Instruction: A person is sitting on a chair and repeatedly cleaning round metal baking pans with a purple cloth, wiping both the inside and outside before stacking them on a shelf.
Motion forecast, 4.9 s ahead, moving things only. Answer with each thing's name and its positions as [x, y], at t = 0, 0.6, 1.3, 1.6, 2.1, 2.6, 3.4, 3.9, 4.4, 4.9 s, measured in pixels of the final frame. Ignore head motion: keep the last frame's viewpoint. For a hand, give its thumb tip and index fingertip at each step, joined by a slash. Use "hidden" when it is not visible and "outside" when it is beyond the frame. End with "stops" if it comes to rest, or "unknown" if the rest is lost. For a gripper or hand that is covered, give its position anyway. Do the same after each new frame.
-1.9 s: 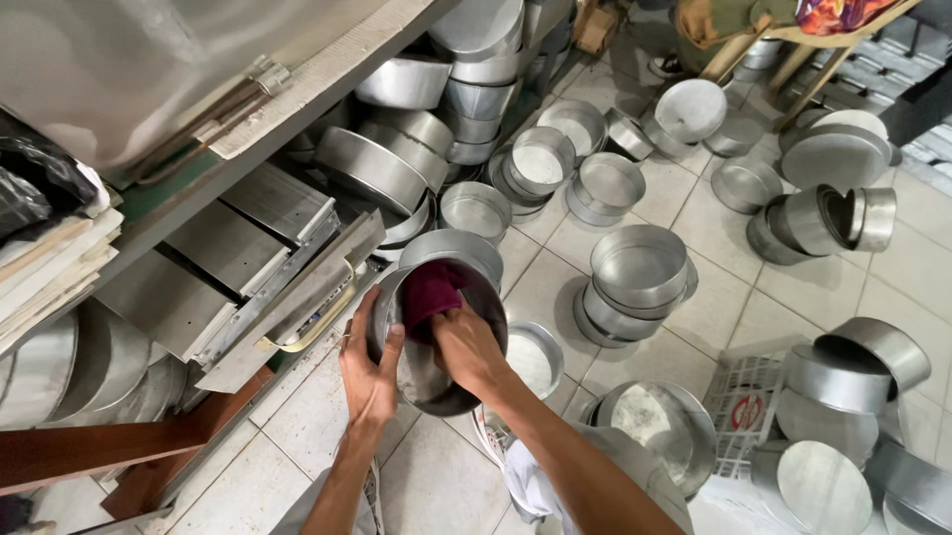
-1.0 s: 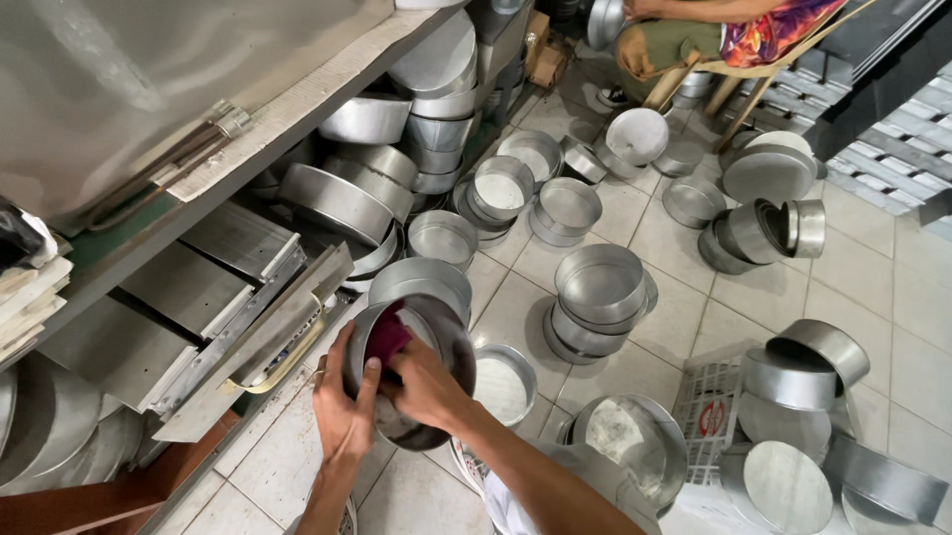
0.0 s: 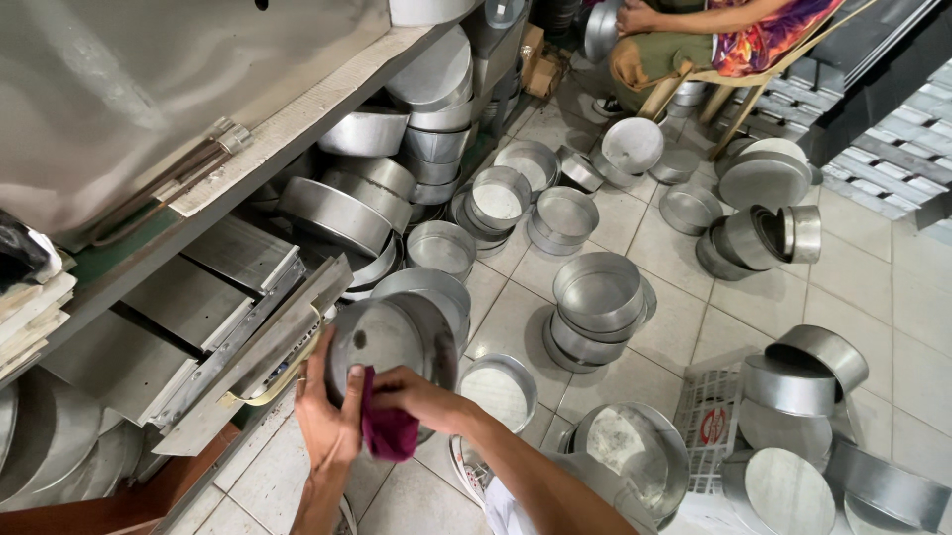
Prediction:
round metal baking pan: [391, 364] [355, 353] [350, 350] [347, 365] [347, 369] [373, 358] [360, 366] [358, 363] [365, 367] [383, 418]
purple cloth: [387, 427] [375, 427] [359, 409] [378, 427] [378, 430] [358, 425] [365, 424] [374, 415] [394, 420] [426, 406]
left hand: [356, 369]/[326, 327] [319, 370]/[284, 330] [318, 365]/[276, 340] [303, 367]/[278, 331] [299, 367]/[283, 335] [331, 376]/[298, 337] [311, 373]/[290, 339] [307, 364]/[289, 335] [313, 354]/[287, 339] [401, 401]/[364, 419]
right hand: [365, 406]/[354, 409] [378, 460]/[378, 438] [386, 429]/[373, 423] [384, 442]/[393, 444] [393, 439]/[396, 442] [363, 456]/[369, 444] [383, 449]/[390, 448] [412, 427]/[411, 429] [407, 427]/[414, 429] [411, 383]/[423, 389]

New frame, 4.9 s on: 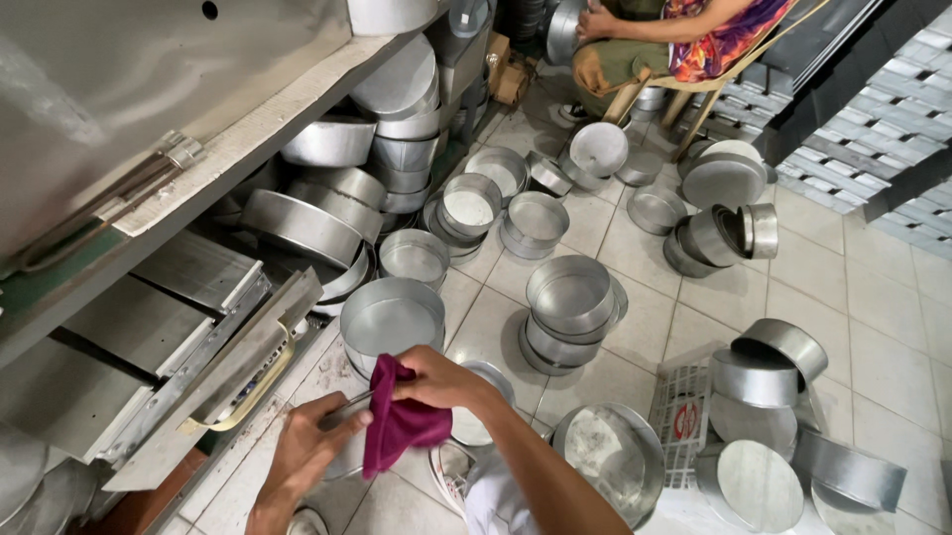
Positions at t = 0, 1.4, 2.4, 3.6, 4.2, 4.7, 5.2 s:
round metal baking pan: [354, 434] [346, 398] [376, 414] [352, 420] [365, 412] [365, 401] [299, 379]
purple cloth: [399, 419] [386, 343] [394, 345] [344, 363] [388, 360] [407, 373] [322, 379]
left hand: [373, 415]/[334, 437] [325, 381]/[318, 366] [357, 427]/[372, 378] [327, 389]/[335, 411] [332, 414]/[324, 375] [330, 400]/[325, 435] [248, 389]/[272, 383]
right hand: [383, 396]/[395, 402] [380, 389]/[358, 324] [401, 334]/[394, 349] [347, 406]/[335, 367] [396, 333]/[380, 343] [410, 312]/[388, 321] [336, 420]/[328, 364]

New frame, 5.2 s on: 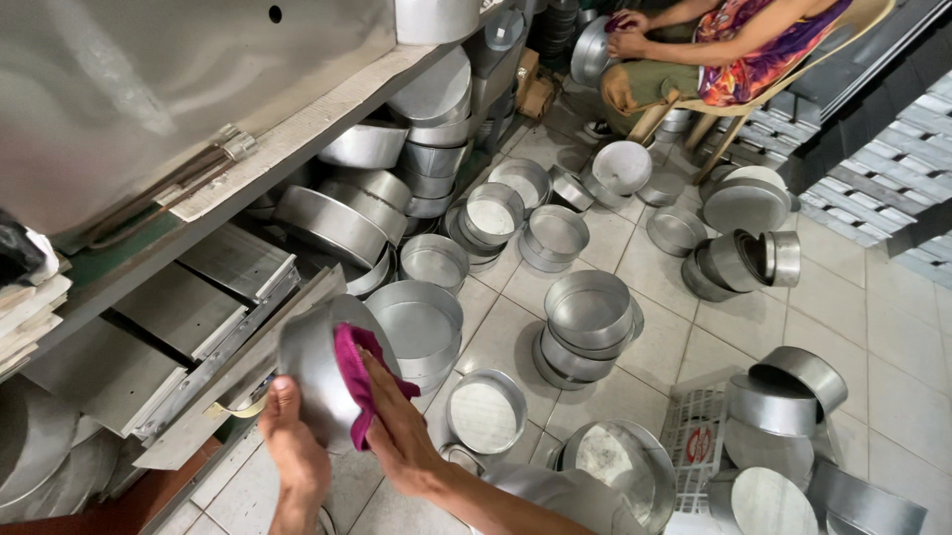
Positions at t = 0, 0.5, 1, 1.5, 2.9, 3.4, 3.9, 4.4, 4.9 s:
round metal baking pan: [330, 372] [366, 394] [366, 412] [395, 395] [401, 395] [374, 415] [367, 392] [346, 391] [398, 389]
purple cloth: [359, 372] [376, 350] [367, 378] [437, 392] [440, 393] [370, 375] [376, 365] [336, 387] [437, 381]
left hand: [283, 377]/[305, 374] [330, 380]/[350, 384] [327, 386]/[346, 362] [344, 397]/[369, 376] [357, 406]/[354, 445] [347, 411]/[363, 404] [331, 387]/[359, 376] [319, 386]/[335, 376] [349, 409]/[362, 444]
right hand: [371, 411]/[363, 357] [389, 409]/[351, 366] [385, 392]/[375, 363] [460, 314]/[429, 333] [461, 319]/[422, 330] [370, 424]/[358, 409] [372, 400]/[359, 377] [360, 428]/[342, 408] [446, 318]/[382, 324]

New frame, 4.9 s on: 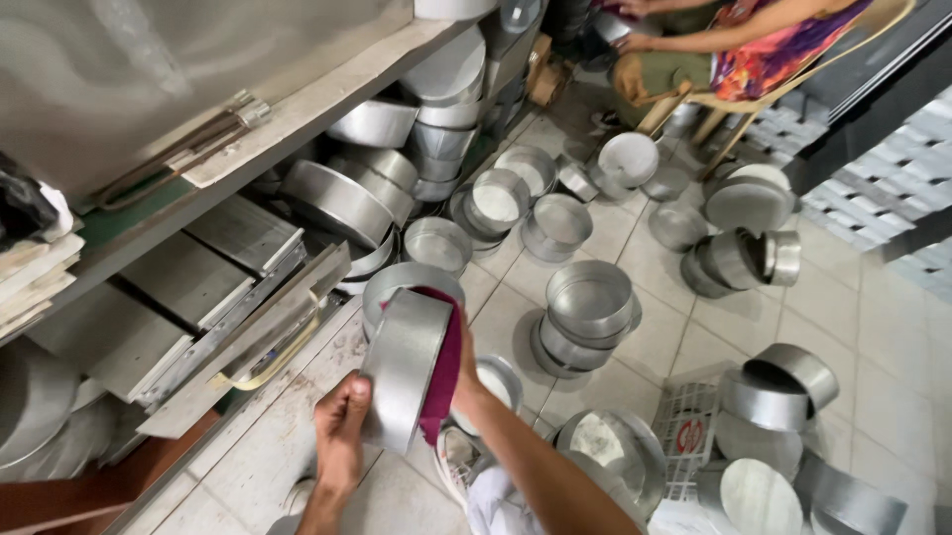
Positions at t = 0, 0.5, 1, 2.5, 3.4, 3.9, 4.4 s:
round metal baking pan: [406, 369] [354, 361] [377, 383] [358, 396] [388, 372] [396, 367] [392, 386]
purple cloth: [443, 363] [387, 332] [380, 333] [456, 376] [397, 359] [373, 359] [395, 352]
left hand: [357, 386]/[369, 421] [319, 357]/[343, 350] [347, 365]/[349, 395] [279, 361]/[299, 353] [339, 351]/[334, 319] [339, 349]/[335, 314] [355, 369]/[349, 325]
right hand: [455, 300]/[390, 304] [387, 372]/[366, 359] [394, 369]/[370, 347] [432, 342]/[411, 330] [451, 295]/[429, 298] [369, 410]/[347, 379] [416, 373]/[405, 353]

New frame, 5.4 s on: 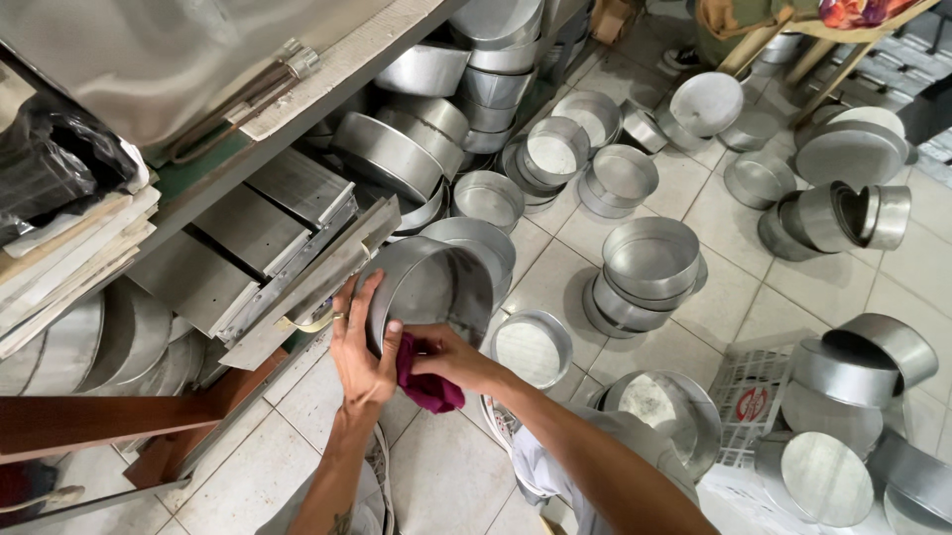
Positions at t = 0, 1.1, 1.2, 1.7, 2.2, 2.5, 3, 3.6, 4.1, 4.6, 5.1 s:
round metal baking pan: [428, 303] [443, 326] [453, 331] [429, 337] [417, 309] [426, 319] [445, 334] [432, 325] [433, 346] [414, 317] [425, 313]
purple cloth: [424, 382] [423, 340] [426, 321] [451, 319] [421, 374] [419, 388] [427, 292] [419, 287] [426, 297] [438, 400] [451, 304]
left hand: [396, 320]/[379, 274] [414, 322]/[395, 275] [422, 319]/[404, 277] [417, 322]/[396, 278] [392, 323]/[363, 273] [400, 320]/[375, 275] [414, 321]/[397, 284] [396, 317]/[378, 277] [413, 319]/[393, 291] [401, 319]/[373, 277] [449, 337]/[404, 288]
right hand: [405, 371]/[391, 356] [405, 340]/[401, 302] [412, 322]/[409, 298] [455, 336]/[454, 343] [420, 376]/[408, 379] [402, 370]/[398, 367] [446, 326]/[427, 295] [422, 311]/[425, 283] [437, 319]/[419, 300] [419, 396]/[399, 394] [467, 259]/[437, 275]

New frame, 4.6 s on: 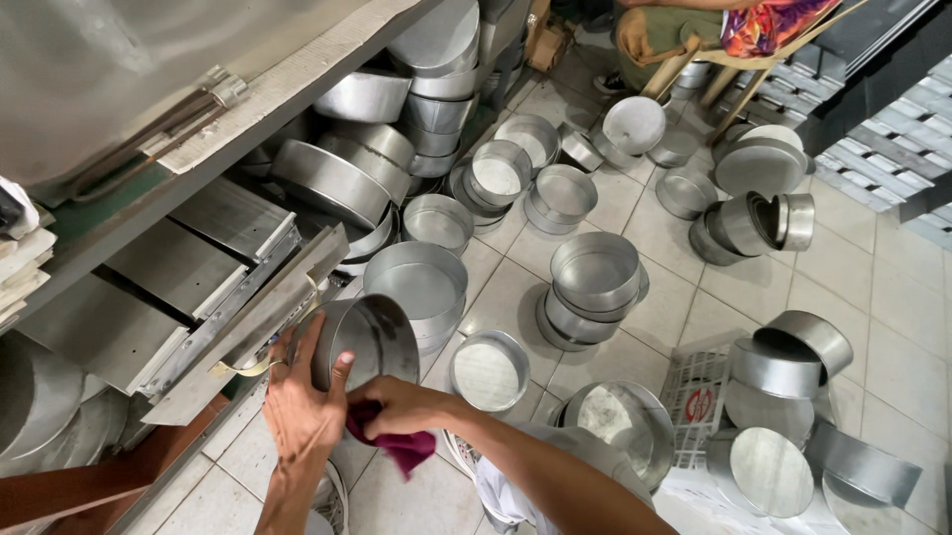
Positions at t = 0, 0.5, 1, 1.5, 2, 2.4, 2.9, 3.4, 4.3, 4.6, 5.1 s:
round metal baking pan: [361, 351] [374, 345] [348, 319] [348, 339] [371, 347] [388, 332] [350, 308] [369, 334] [384, 347] [384, 353] [346, 334]
purple cloth: [393, 437] [401, 333] [346, 386] [347, 408] [358, 411] [404, 324] [343, 362] [352, 424] [374, 329] [390, 310] [353, 407]
left hand: [347, 355]/[315, 312] [401, 368]/[350, 321] [346, 346]/[284, 308] [327, 366]/[284, 317] [342, 354]/[312, 311] [405, 378]/[351, 325] [304, 328]/[253, 291] [323, 350]/[284, 303] [340, 345]/[310, 303] [359, 353]/[322, 311] [334, 353]/[286, 311]
right hand: [372, 435]/[350, 434] [415, 286]/[385, 304] [362, 408]/[346, 397] [354, 419]/[327, 417] [353, 420]/[368, 423] [426, 273]/[405, 291] [347, 411]/[341, 393] [330, 397]/[311, 391] [385, 347]/[381, 320] [399, 365]/[376, 328] [349, 416]/[335, 415]

